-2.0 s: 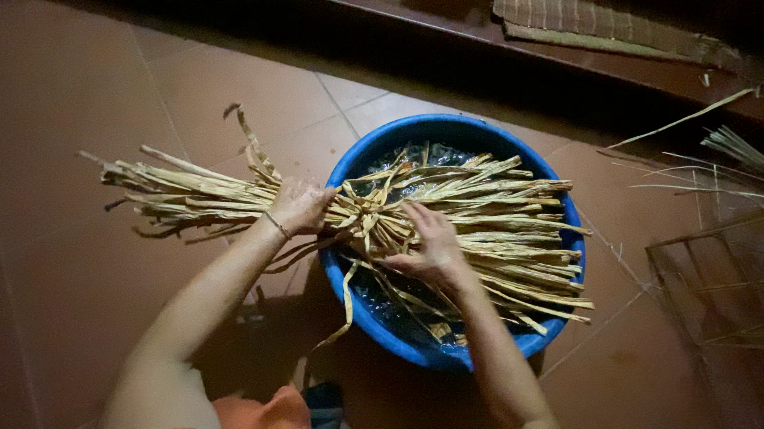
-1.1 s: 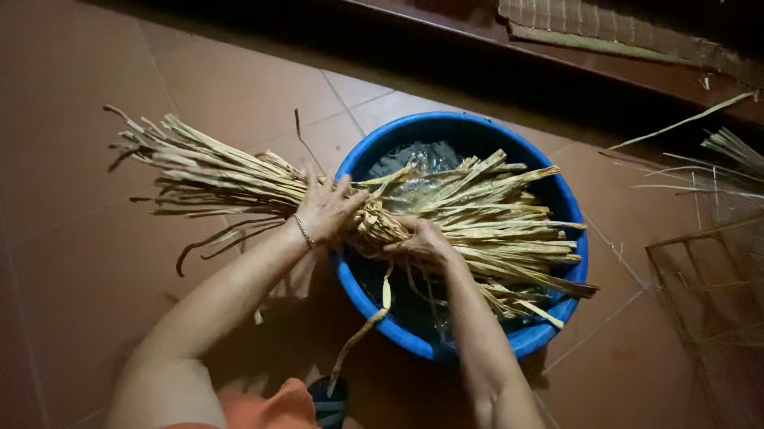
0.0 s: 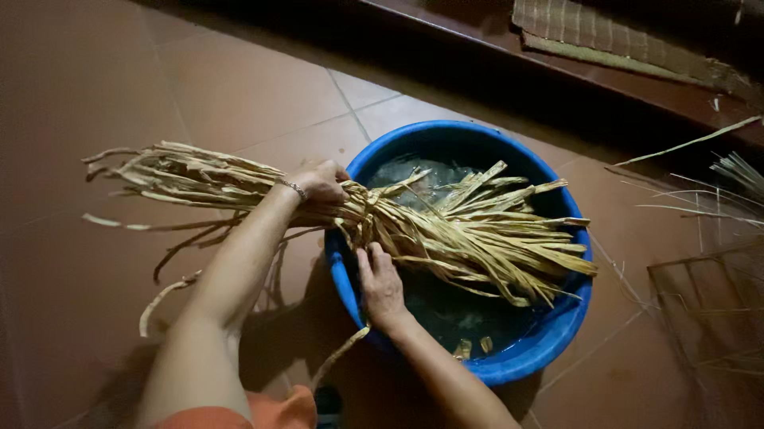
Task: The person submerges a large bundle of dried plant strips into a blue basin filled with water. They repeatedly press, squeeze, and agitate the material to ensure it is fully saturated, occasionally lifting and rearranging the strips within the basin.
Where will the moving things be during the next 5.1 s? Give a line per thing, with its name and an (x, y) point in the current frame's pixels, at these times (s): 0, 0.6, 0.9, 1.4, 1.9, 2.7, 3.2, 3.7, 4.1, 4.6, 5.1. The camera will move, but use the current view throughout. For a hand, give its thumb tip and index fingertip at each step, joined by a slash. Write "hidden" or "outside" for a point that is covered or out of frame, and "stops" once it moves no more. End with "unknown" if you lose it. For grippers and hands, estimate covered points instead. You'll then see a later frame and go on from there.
bundle of dried plant strips: (361, 212) (367, 212) (369, 225) (360, 222) (361, 224) (356, 239) (356, 227) (358, 230) (357, 237) (348, 240) (352, 221)
left hand: (344, 199)/(350, 184) (347, 202)/(362, 177) (375, 247)/(370, 216) (335, 183)/(340, 180) (326, 283)/(329, 274) (341, 271)/(343, 216) (340, 236)/(342, 217) (363, 229)/(341, 213) (348, 242)/(341, 235) (342, 260)/(334, 228) (334, 217)/(329, 208)
right hand: (367, 271)/(361, 246) (378, 234)/(385, 228) (376, 242)/(397, 216) (387, 241)/(397, 236) (374, 246)/(384, 213) (383, 251)/(391, 249) (382, 247)/(386, 218) (371, 276)/(388, 262) (368, 254)/(368, 213) (381, 251)/(387, 245) (367, 246)/(384, 232)

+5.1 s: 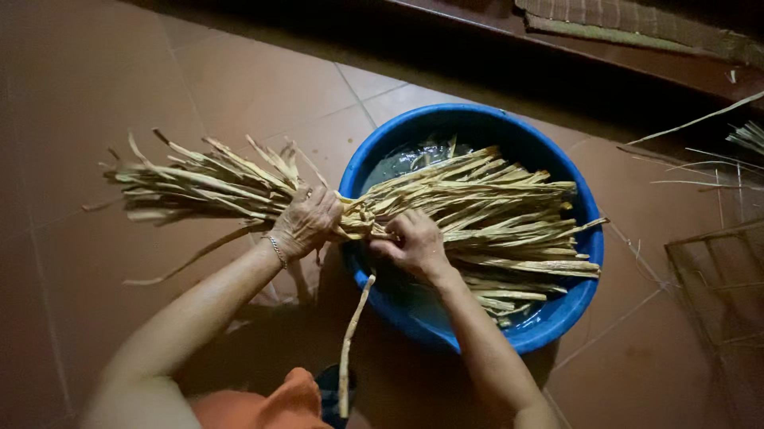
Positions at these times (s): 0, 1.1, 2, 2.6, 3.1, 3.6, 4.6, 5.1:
bundle of dried plant strips: (358, 219) (371, 215) (369, 214) (362, 230) (375, 214) (372, 216) (356, 224) (361, 222)
left hand: (339, 216)/(334, 206) (371, 205)/(364, 208) (342, 186)/(328, 189) (406, 216)/(398, 187) (402, 201)/(408, 186) (399, 216)/(404, 202) (377, 174)/(360, 147) (379, 208)/(392, 197)
right hand: (374, 244)/(391, 229) (375, 238)/(388, 200) (374, 236)/(391, 205) (378, 203)/(377, 201) (443, 182)/(430, 174) (466, 158)/(443, 165) (376, 202)/(373, 199) (418, 171)/(400, 175)

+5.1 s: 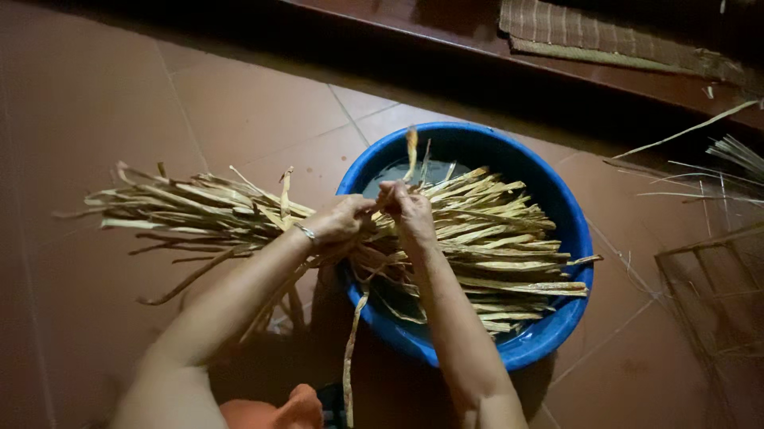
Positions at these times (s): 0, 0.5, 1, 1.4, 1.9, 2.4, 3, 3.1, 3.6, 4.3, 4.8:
bundle of dried plant strips: (346, 234) (342, 234) (331, 239) (329, 238) (337, 241) (336, 236) (334, 237) (335, 238) (339, 226) (348, 227) (354, 234)
left hand: (364, 220)/(376, 208) (352, 185)/(351, 192) (343, 167)/(346, 167) (309, 151)/(304, 147) (340, 152)/(350, 159) (334, 211)/(347, 184) (341, 206)/(326, 205) (342, 192)/(326, 195) (303, 159)/(311, 162) (395, 252)/(402, 192) (392, 245)/(405, 233)
right hand: (402, 183)/(384, 187) (365, 213)/(371, 194) (354, 216)/(357, 216) (342, 224)/(351, 223) (357, 214)/(354, 224) (357, 229)/(359, 217) (357, 228)/(357, 228) (354, 236)/(356, 233) (361, 214)/(365, 214) (380, 326)/(369, 301) (477, 282)/(457, 239)

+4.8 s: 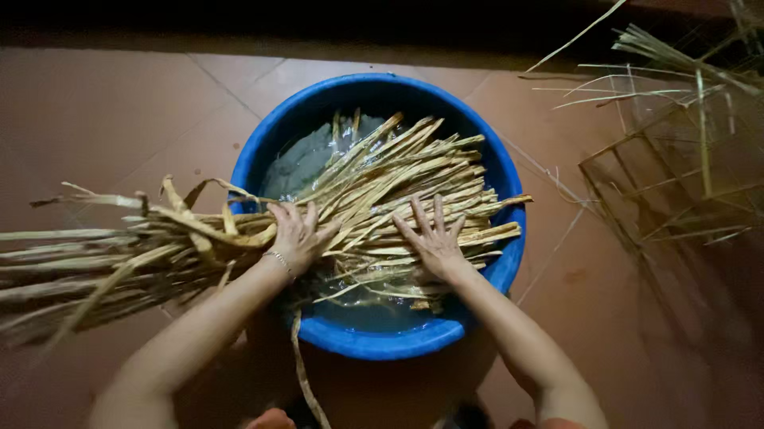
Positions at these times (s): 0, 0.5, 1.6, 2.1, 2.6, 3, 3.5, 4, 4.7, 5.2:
bundle of dried plant strips: (281, 236) (282, 218) (280, 220) (306, 228) (306, 256) (306, 254) (309, 258) (324, 260) (330, 262) (315, 247)
left hand: (326, 237)/(338, 220) (321, 197)/(320, 186) (346, 150)/(305, 125) (386, 184)/(367, 166) (383, 207)/(377, 199) (384, 233)/(371, 173) (389, 229)/(385, 197) (366, 255)/(355, 202) (369, 241)/(355, 207) (360, 228)/(346, 193)
right hand: (423, 253)/(393, 215) (403, 230)/(398, 218) (377, 284)/(383, 280) (426, 207)/(399, 208) (402, 217)/(389, 219) (413, 207)/(393, 202) (400, 201)/(394, 195) (402, 201)/(393, 196) (399, 189)/(399, 190) (409, 193)/(390, 188)

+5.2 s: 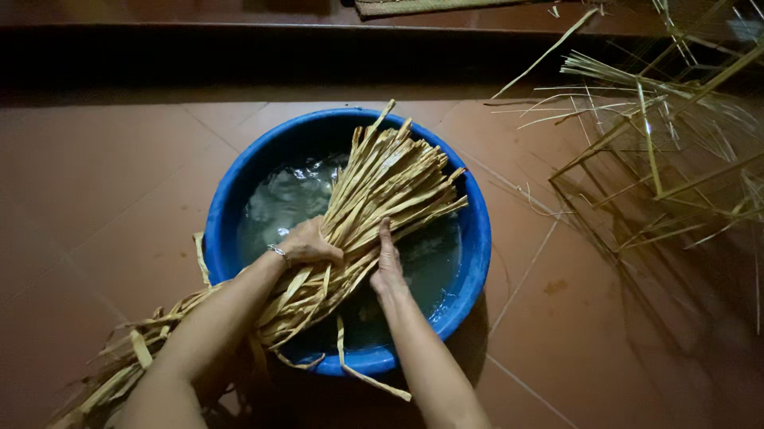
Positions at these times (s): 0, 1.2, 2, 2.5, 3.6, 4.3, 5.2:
bundle of dried plant strips: (298, 286) (333, 269) (321, 243) (315, 159) (279, 268) (286, 268) (305, 264)
left hand: (342, 263)/(327, 230) (345, 263)/(353, 248) (332, 211)/(337, 192) (227, 77)/(226, 52) (321, 325)/(311, 326) (325, 281)/(334, 263) (338, 269)/(344, 256)
right hand: (387, 225)/(369, 222) (379, 217)/(355, 207) (370, 184)/(343, 182) (309, 194)/(324, 58) (367, 277)/(352, 241) (381, 293)/(371, 260) (395, 273)/(393, 257)

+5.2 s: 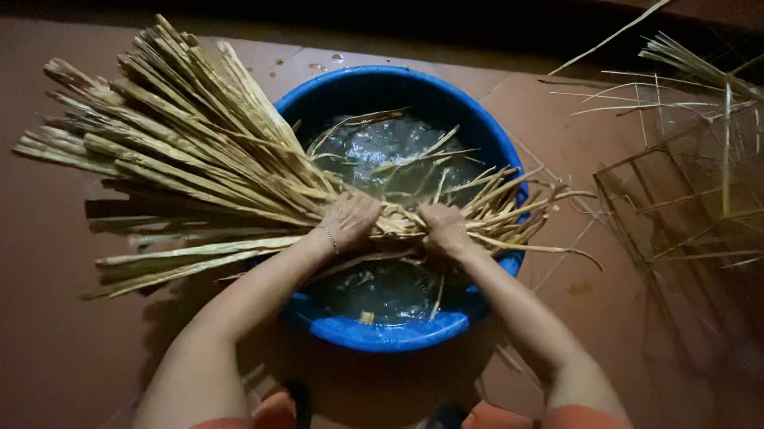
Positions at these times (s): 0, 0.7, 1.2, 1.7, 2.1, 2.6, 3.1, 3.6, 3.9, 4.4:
bundle of dried plant strips: (334, 212) (333, 229) (328, 220) (336, 222) (346, 202) (324, 123) (286, 139) (300, 200) (303, 207) (285, 207)
left hand: (366, 221)/(373, 210) (377, 297)/(369, 288) (340, 231)/(340, 247) (339, 223)/(349, 213) (344, 190)/(350, 189) (353, 103)/(351, 104) (291, 158)/(302, 119) (301, 222)/(311, 154) (326, 210)/(351, 177) (335, 219)/(326, 200)
right hand: (421, 234)/(421, 218) (360, 164)/(367, 131) (341, 181)/(339, 185) (351, 287)/(355, 210) (341, 239)/(360, 198) (296, 151)/(306, 140) (216, 192)/(223, 184) (351, 269)/(343, 210) (395, 224)/(366, 202) (393, 225)/(366, 187)

